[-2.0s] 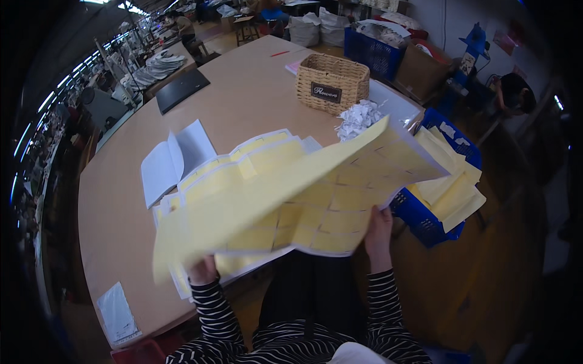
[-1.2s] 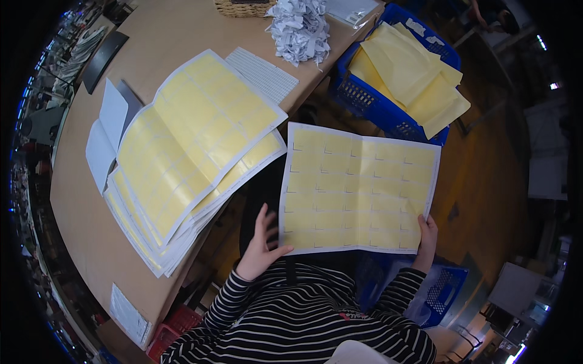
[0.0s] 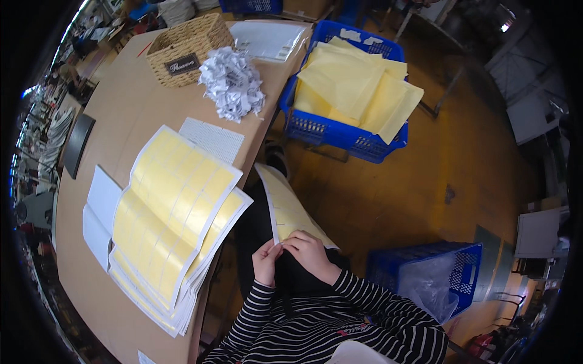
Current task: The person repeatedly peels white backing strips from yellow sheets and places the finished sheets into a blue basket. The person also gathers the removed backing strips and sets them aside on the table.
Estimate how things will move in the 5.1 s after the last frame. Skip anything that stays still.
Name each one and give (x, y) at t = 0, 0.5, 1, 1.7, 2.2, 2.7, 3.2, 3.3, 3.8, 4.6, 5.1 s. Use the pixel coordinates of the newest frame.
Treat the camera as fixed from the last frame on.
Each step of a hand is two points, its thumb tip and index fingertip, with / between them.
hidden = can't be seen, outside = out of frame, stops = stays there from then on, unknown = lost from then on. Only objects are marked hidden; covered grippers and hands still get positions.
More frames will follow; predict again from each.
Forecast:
yellow label sheet being peeled: (291, 214) (299, 211) (292, 211) (289, 208) (298, 217) (283, 215) (297, 223) (299, 225) (293, 212) (290, 210) (288, 219)
bunch of white backing strips: hidden hidden hidden hidden hidden (316, 227) (371, 216) (342, 218) (280, 239) (289, 238) (341, 197)
left hand: (279, 245)/(281, 238) (276, 241)/(279, 236) (278, 240)/(280, 236) (275, 245)/(275, 239) (269, 243)/(270, 237) (262, 238)/(265, 232) (264, 242)/(267, 236) (272, 242)/(275, 236) (287, 247)/(279, 232) (285, 244)/(286, 233) (274, 260)/(272, 249)
right hand: (287, 247)/(288, 243) (284, 246)/(285, 240) (285, 246)/(286, 242) (285, 255)/(290, 251) (277, 249)/(276, 243) (325, 221)/(327, 216) (392, 199)/(398, 190) (340, 219)/(344, 205) (287, 241)/(276, 232) (292, 235)/(287, 229) (353, 180)/(349, 173)

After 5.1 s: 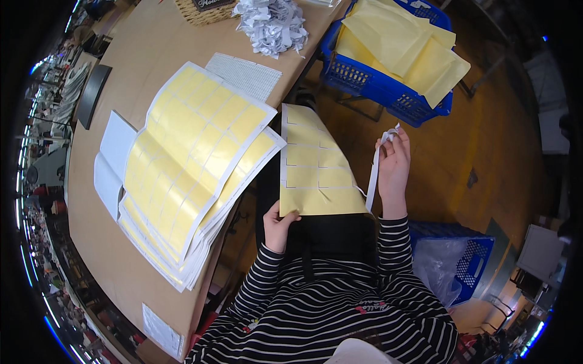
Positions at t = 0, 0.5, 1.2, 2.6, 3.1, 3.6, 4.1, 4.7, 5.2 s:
yellow label sheet being peeled: (319, 168) (331, 162) (324, 155) (315, 162) (317, 162) (319, 161) (324, 169) (333, 168) (326, 173)
bunch of white backing strips: (381, 153) hidden hidden (317, 198) (325, 198) (359, 183) (386, 170) (375, 173) (379, 186)
left hand: (298, 212)/(298, 200) (309, 207)/(306, 192) (305, 201)/(307, 195) (309, 213)/(313, 205) (314, 211)/(319, 201) (313, 205)/(315, 205) (291, 211)/(298, 204) (320, 215)/(326, 206) (322, 222)/(318, 224)
right hand: (395, 136)/(392, 128) (306, 200)/(298, 182) (310, 197)/(307, 187) (318, 198)/(316, 191) (325, 194)/(324, 189) (322, 196)/(322, 194) (397, 154)/(397, 145) (339, 209)/(335, 192) (337, 194)/(333, 193)

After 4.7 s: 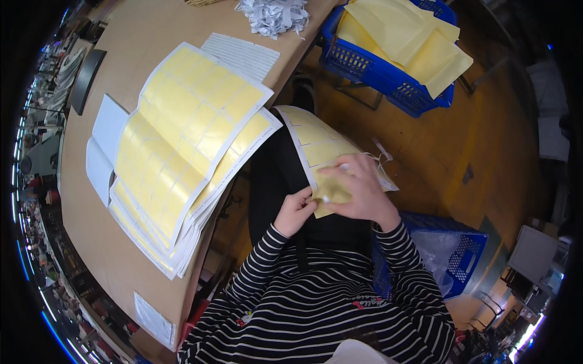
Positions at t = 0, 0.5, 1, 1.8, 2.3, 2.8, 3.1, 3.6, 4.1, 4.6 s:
yellow label sheet being peeled: (330, 153) (323, 158) (319, 159) (317, 170) (327, 175) (310, 173) (313, 177) (330, 182) (305, 200) (324, 204)
bunch of white backing strips: (373, 159) (377, 173) (373, 176) (382, 151) (362, 182) (392, 157) (405, 181) (443, 196) (359, 167) (431, 178)
left hand: (315, 201)/(321, 192) (317, 209)/(313, 210) (317, 215)/(314, 215) (293, 235)/(303, 232) (304, 212)/(296, 176) (277, 161)/(273, 153) (262, 163)/(258, 153) (265, 175)/(264, 167) (251, 207)/(250, 202) (252, 208)/(251, 203)
right hand: (335, 195)/(331, 177) (333, 179)/(329, 178) (324, 197)/(319, 194) (430, 143)/(434, 140) (366, 164)/(353, 165) (442, 164)/(440, 156) (467, 186)/(467, 179) (462, 164)/(480, 153) (360, 144)/(358, 141) (466, 175)/(467, 171)

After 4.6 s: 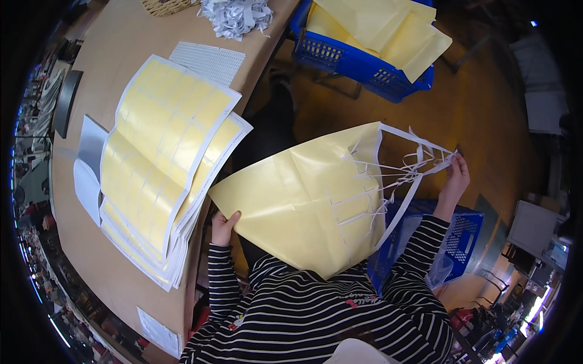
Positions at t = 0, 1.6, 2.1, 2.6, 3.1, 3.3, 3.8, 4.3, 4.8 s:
yellow label sheet being peeled: (310, 200) (381, 109) (347, 186) (312, 166) (310, 178) (298, 171) (306, 198) (307, 179) (318, 181)
bunch of white backing strips: (417, 164) (492, 145) (387, 106) (421, 128) (329, 131) (324, 138) (274, 178) (344, 122) (402, 106)
left hand: (238, 212)/(237, 207) (279, 16)/(288, 21) (314, 126)/(321, 119) (241, 177)/(246, 170) (263, 198)/(262, 191) (263, 215)/(262, 209) (285, 214)/(281, 200) (276, 188)/(279, 187) (286, 195)/(286, 178)
right hand: (454, 157)/(454, 153) (521, 189)/(524, 176) (391, 117)/(395, 106) (441, 126)/(455, 113) (335, 125)/(335, 122) (337, 145)/(334, 119) (276, 179)/(271, 173) (374, 115)/(367, 105) (441, 107)/(453, 93)

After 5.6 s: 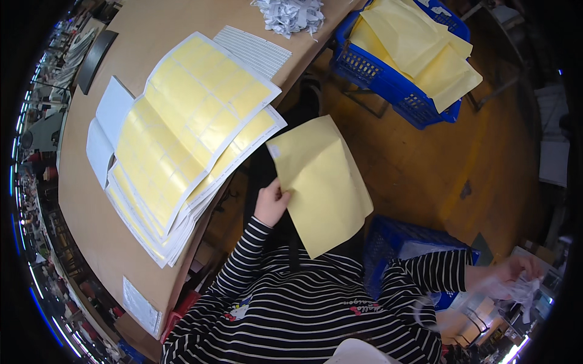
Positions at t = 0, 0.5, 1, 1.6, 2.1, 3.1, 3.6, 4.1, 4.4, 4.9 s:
yellow label sheet being peeled: (323, 182) (332, 191) (336, 200) (333, 195) (342, 183) (321, 184) (312, 182) (310, 183) (314, 177) (313, 172)
bunch of white backing strips: (515, 291) (301, 185) (306, 190) (353, 175) (301, 195) (300, 184) (366, 205) (328, 202) (306, 199) (301, 197)
left hand: (287, 193)/(288, 180) (311, 211)/(301, 181) (295, 187)/(291, 167) (296, 188)/(298, 179) (287, 185)/(296, 188) (273, 187)/(271, 178) (259, 176)/(257, 169) (257, 178)/(256, 171) stops
right hand: (508, 227)/(522, 207) (303, 178)/(289, 167) (309, 182)/(297, 172) (356, 152)/(348, 142) (302, 192)/(301, 183) (303, 178)/(297, 161) (359, 196)/(358, 183) (333, 203)/(326, 185) (309, 201)/(303, 186) (305, 198)/(303, 190)

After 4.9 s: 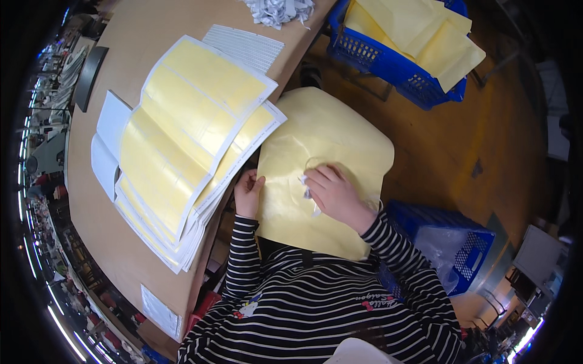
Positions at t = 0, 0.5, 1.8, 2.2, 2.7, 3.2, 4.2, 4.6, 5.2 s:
yellow label sheet being peeled: (321, 164) (324, 167) (323, 183) (324, 183) (322, 183) (321, 183) (337, 190) (341, 188) (443, 71)
bunch of white backing strips: (310, 191) (310, 195) (366, 230) (370, 233) (369, 230) (332, 218) (341, 219) (322, 228) (446, 206)
left hand: (263, 178)/(261, 172) (266, 180)/(265, 176) (313, 173)/(315, 152) (316, 172)/(317, 151) (316, 172)/(317, 151) (312, 172)/(315, 152) (303, 165)/(295, 142) (308, 164)/(301, 143) (392, 29)/outside
right hand: (314, 192)/(311, 183) (315, 197)/(315, 185) (329, 214)/(327, 198) (332, 213)/(331, 190) (330, 217)/(328, 194) (334, 218)/(322, 198) (349, 216)/(343, 193) (327, 224)/(320, 206) (459, 199)/(470, 200)

